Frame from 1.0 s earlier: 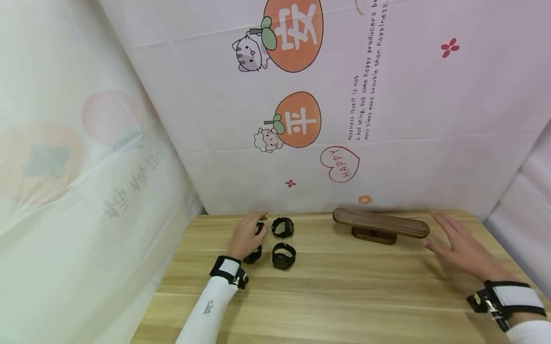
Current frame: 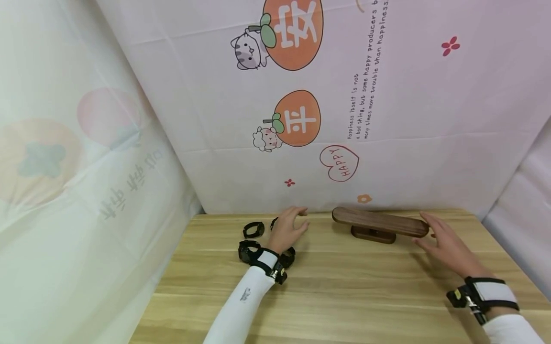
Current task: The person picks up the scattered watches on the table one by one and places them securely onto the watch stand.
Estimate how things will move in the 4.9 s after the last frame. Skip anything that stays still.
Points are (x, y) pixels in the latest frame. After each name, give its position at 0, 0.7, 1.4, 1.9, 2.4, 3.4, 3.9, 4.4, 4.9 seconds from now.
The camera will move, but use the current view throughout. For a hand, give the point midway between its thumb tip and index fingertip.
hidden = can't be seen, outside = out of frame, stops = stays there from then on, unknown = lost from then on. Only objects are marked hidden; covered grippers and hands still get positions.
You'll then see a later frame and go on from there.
wooden watch stand: (380, 224) (380, 224) (380, 224) (380, 223) (379, 223) (365, 222) (355, 220) (347, 220) (340, 220)
left hand: (315, 215) (330, 219) (337, 217) (345, 216) (345, 217) (334, 218) (325, 218) (317, 219) (310, 218)
right hand: (423, 225) (423, 227) (424, 227) (424, 227) (423, 226) (408, 223) (397, 221) (387, 219) (379, 218)

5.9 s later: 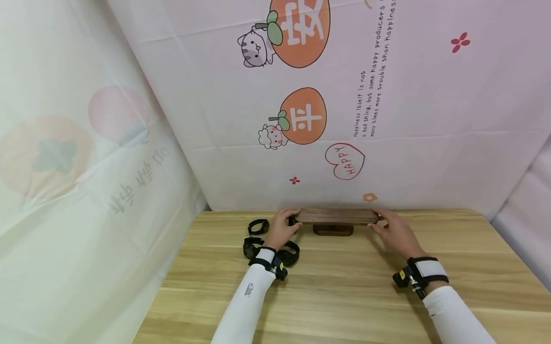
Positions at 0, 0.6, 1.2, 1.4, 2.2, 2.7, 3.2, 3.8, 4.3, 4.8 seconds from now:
left hand: (307, 217) (306, 216) (300, 219) (297, 220) (294, 222) (297, 222) (300, 222) (299, 224) (299, 223) (295, 221)

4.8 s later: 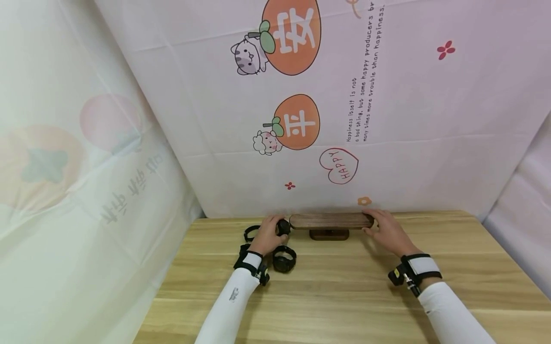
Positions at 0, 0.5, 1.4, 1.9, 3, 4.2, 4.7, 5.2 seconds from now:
black digital watch: (282, 227) (282, 226) (280, 226) (279, 225) (283, 223) (289, 222) (292, 221) (294, 221)
left hand: (291, 226) (290, 224) (288, 224) (286, 223) (290, 222) (297, 222) stops

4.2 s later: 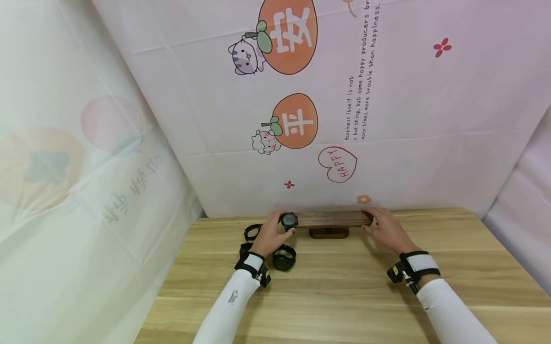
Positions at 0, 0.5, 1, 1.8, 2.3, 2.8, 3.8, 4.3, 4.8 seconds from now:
black digital watch: (288, 221) (291, 220) (293, 219) (296, 219) (299, 219) (300, 219) (304, 219) (306, 219) (308, 218)
left hand: (296, 220) (298, 220) (300, 218) (302, 218) (306, 219) (308, 219) (312, 219) stops

